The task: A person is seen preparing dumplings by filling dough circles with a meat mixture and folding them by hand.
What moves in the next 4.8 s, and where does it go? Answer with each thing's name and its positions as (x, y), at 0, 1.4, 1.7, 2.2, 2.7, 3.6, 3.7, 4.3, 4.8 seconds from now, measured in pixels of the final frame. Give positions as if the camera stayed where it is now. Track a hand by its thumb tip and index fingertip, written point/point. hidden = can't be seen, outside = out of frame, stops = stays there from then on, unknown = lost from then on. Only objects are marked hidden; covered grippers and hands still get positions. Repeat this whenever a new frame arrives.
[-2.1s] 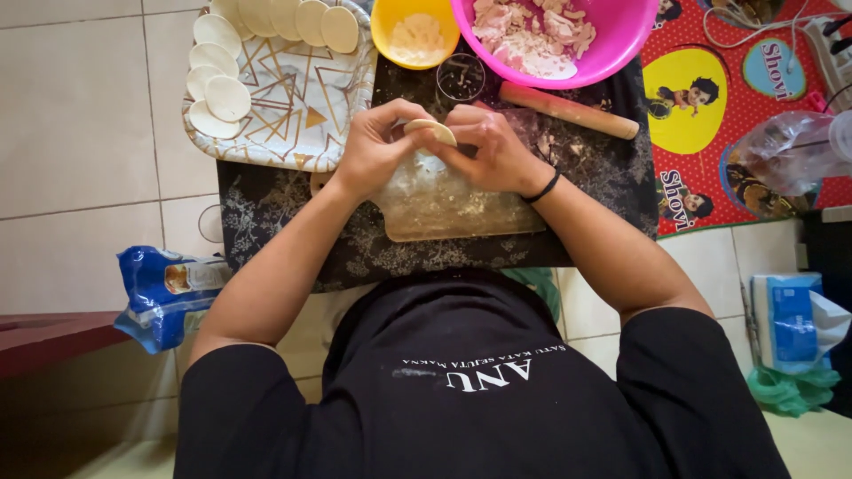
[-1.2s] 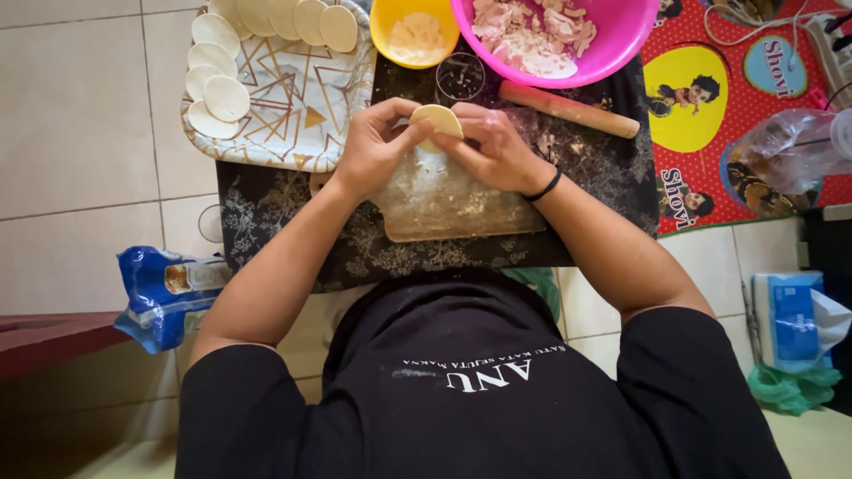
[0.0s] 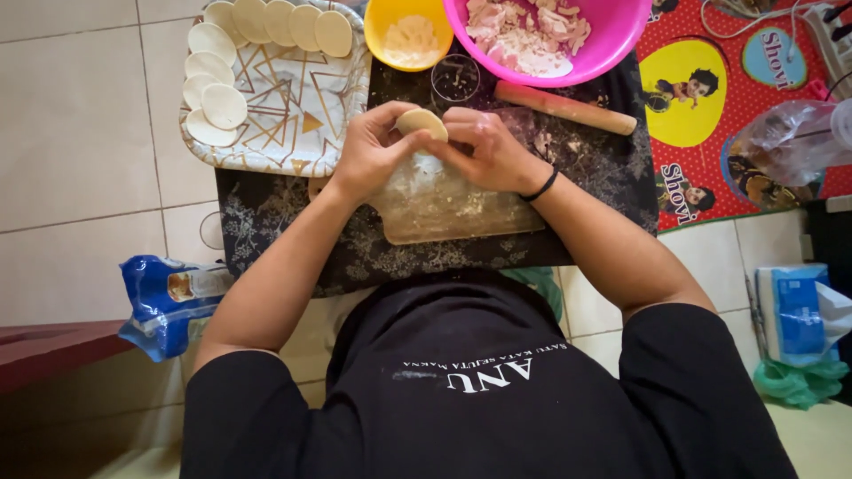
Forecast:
round pale dough wrapper: (422, 126) (420, 135) (413, 137) (415, 133) (429, 129) (432, 140) (433, 141) (431, 127) (435, 134)
left hand: (439, 136)/(430, 116) (440, 151)/(427, 129) (435, 143)/(424, 133) (434, 135)/(426, 133) (426, 122)/(426, 127) (425, 126)/(428, 131) (431, 130)/(433, 135) (423, 111)/(426, 114) (436, 125)/(433, 125)
right hand: (424, 146)/(452, 155) (426, 154)/(446, 162) (423, 155)/(436, 157) (425, 150)/(437, 154) (439, 135)/(453, 151) (426, 155)/(455, 164) (427, 154)/(456, 165) (434, 141)/(456, 148) (429, 149)/(449, 162)

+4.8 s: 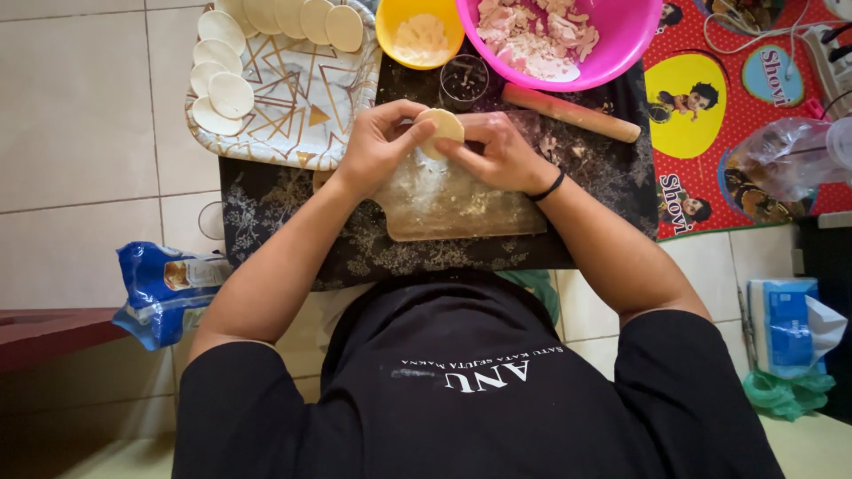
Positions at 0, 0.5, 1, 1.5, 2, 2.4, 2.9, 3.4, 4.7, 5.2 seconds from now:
left hand: (441, 124)/(438, 123) (435, 127)/(434, 123) (442, 134)/(437, 126) (445, 149)/(439, 133) (438, 127)/(431, 121) (435, 123)/(428, 122) (445, 131)/(437, 118) (443, 126)/(432, 117) (442, 130)/(433, 133) (435, 124)/(427, 126)
right hand: (433, 147)/(453, 161) (442, 150)/(464, 160) (436, 149)/(450, 162) (426, 154)/(451, 169) (445, 130)/(467, 146) (429, 149)/(461, 159) (428, 145)/(454, 158) (437, 140)/(455, 150) (435, 148)/(465, 161) (430, 153)/(452, 168)

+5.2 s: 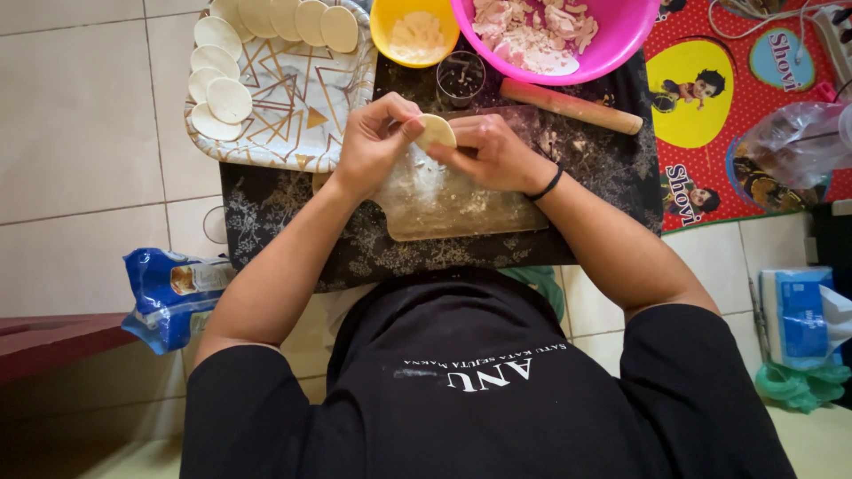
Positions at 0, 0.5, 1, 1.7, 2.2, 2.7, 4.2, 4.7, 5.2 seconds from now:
left hand: (433, 122)/(425, 125) (436, 132)/(426, 133) (441, 137)/(432, 130) (433, 130)/(429, 131) (441, 144)/(435, 125) (439, 140)/(433, 127) (438, 146)/(430, 131) (441, 135)/(435, 123) (443, 136)/(434, 122)

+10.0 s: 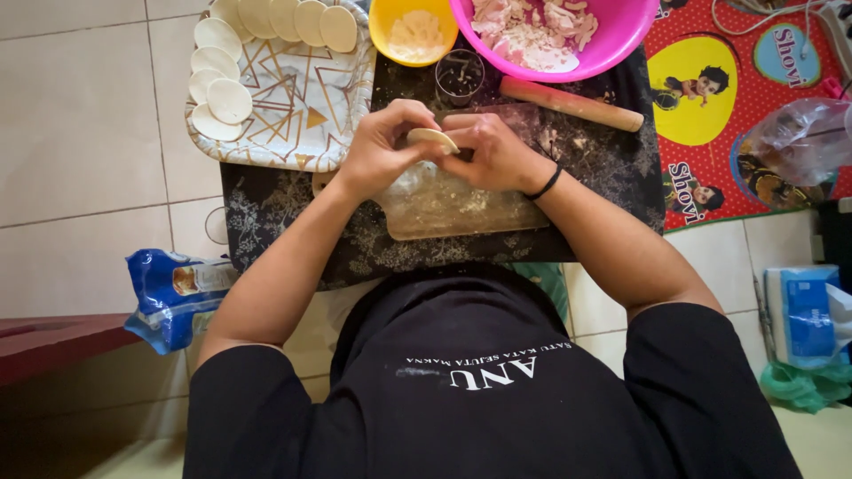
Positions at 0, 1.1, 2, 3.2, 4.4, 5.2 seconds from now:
left hand: (450, 149)/(440, 126) (442, 136)/(434, 127) (442, 136)/(433, 127) (447, 145)/(437, 118) (437, 130)/(434, 129) (440, 142)/(430, 131)

